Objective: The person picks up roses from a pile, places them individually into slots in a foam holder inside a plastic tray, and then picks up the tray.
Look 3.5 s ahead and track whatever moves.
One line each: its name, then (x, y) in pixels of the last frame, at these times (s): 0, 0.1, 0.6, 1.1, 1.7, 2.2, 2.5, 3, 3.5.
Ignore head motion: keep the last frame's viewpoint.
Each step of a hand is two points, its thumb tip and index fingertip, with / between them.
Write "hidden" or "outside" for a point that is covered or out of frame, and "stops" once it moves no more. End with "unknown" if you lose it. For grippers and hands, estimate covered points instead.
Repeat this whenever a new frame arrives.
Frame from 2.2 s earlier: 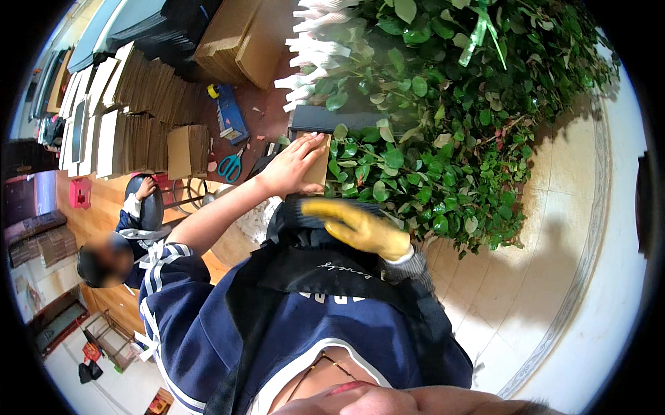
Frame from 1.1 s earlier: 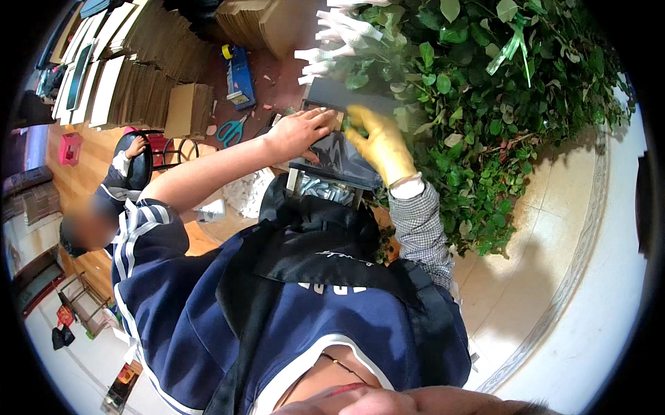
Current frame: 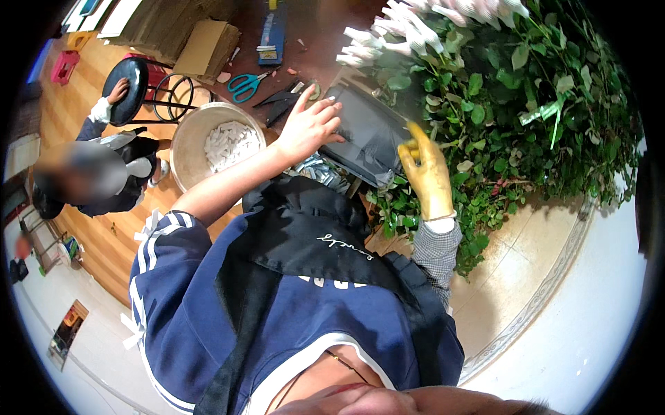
rose bundle in black wrapping: (366, 133) (358, 129) (351, 130) (354, 133) (346, 130) (348, 127) (348, 128) (351, 130) (363, 131)
black plier stapler: (281, 103) (281, 103) (294, 98) (307, 118) (276, 147) (294, 144) (288, 139) (311, 93) (296, 88)
left hand: (337, 140)/(332, 120) (335, 140)/(333, 121) (288, 117)/(279, 94) (279, 143)/(293, 100) (257, 167)/(263, 132) (272, 137)/(278, 126) (274, 130)/(290, 115) (312, 100)/(316, 110) (294, 111)/(295, 107)
right hand: (401, 147)/(411, 123) (367, 135)/(373, 106) (358, 154)/(350, 128) (351, 154)/(345, 133) (358, 149)/(351, 126) (361, 150)/(356, 126) (361, 149)/(353, 128) (353, 152)/(347, 130) (358, 146)/(365, 128)

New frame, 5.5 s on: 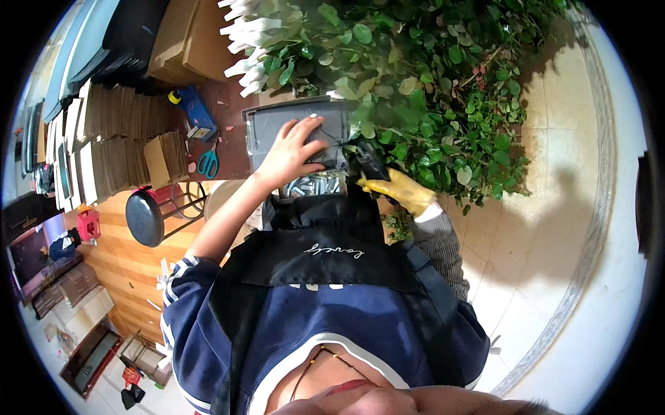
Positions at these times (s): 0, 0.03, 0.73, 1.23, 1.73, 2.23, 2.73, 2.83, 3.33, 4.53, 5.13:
rose bundle in black wrapping: (299, 135) (298, 134) (299, 135) (285, 136) (285, 136) (285, 136) (285, 136) (285, 136) (285, 136) (307, 140) (312, 143)
black plier stapler: (369, 160) (380, 162) (399, 142) (176, 211) (202, 157) (189, 165) stops
left hand: (319, 165)/(322, 149) (323, 167)/(327, 152) (349, 144)/(348, 133) (255, 191)/(246, 181) (261, 153)/(243, 136) (244, 180)/(234, 170) (243, 172)/(236, 162) (244, 170)/(237, 160) (225, 163)/(221, 156) (344, 94)/(338, 88) (322, 102)/(320, 87)
right hand: (368, 183)/(365, 183) (374, 185)/(371, 184) (367, 196)/(350, 181) (262, 216)/(264, 196) (191, 109)/(196, 111) (206, 143)/(214, 148) (303, 156)/(328, 166) (283, 147)/(308, 157) (184, 126)/(190, 128) (381, 153)/(370, 165) (356, 182)/(347, 187)

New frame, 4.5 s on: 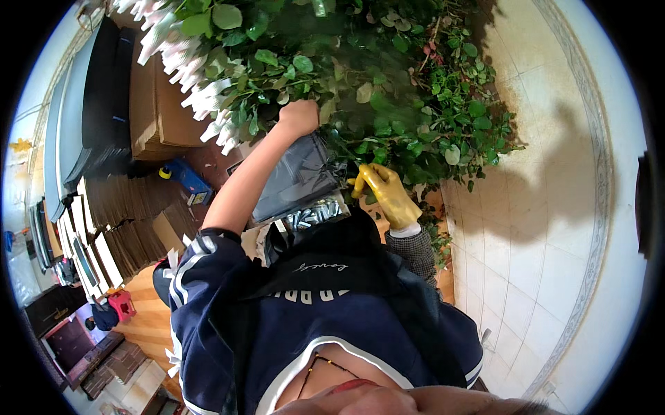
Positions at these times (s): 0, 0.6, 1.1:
rose bundle in black wrapping: (294, 176) (299, 178) (278, 183)
left hand: (316, 121)/(309, 117) (296, 137)/(290, 124) (326, 179)/(328, 166)
right hand: (363, 167)/(357, 181) (352, 200)/(345, 207) (345, 210)/(340, 215)

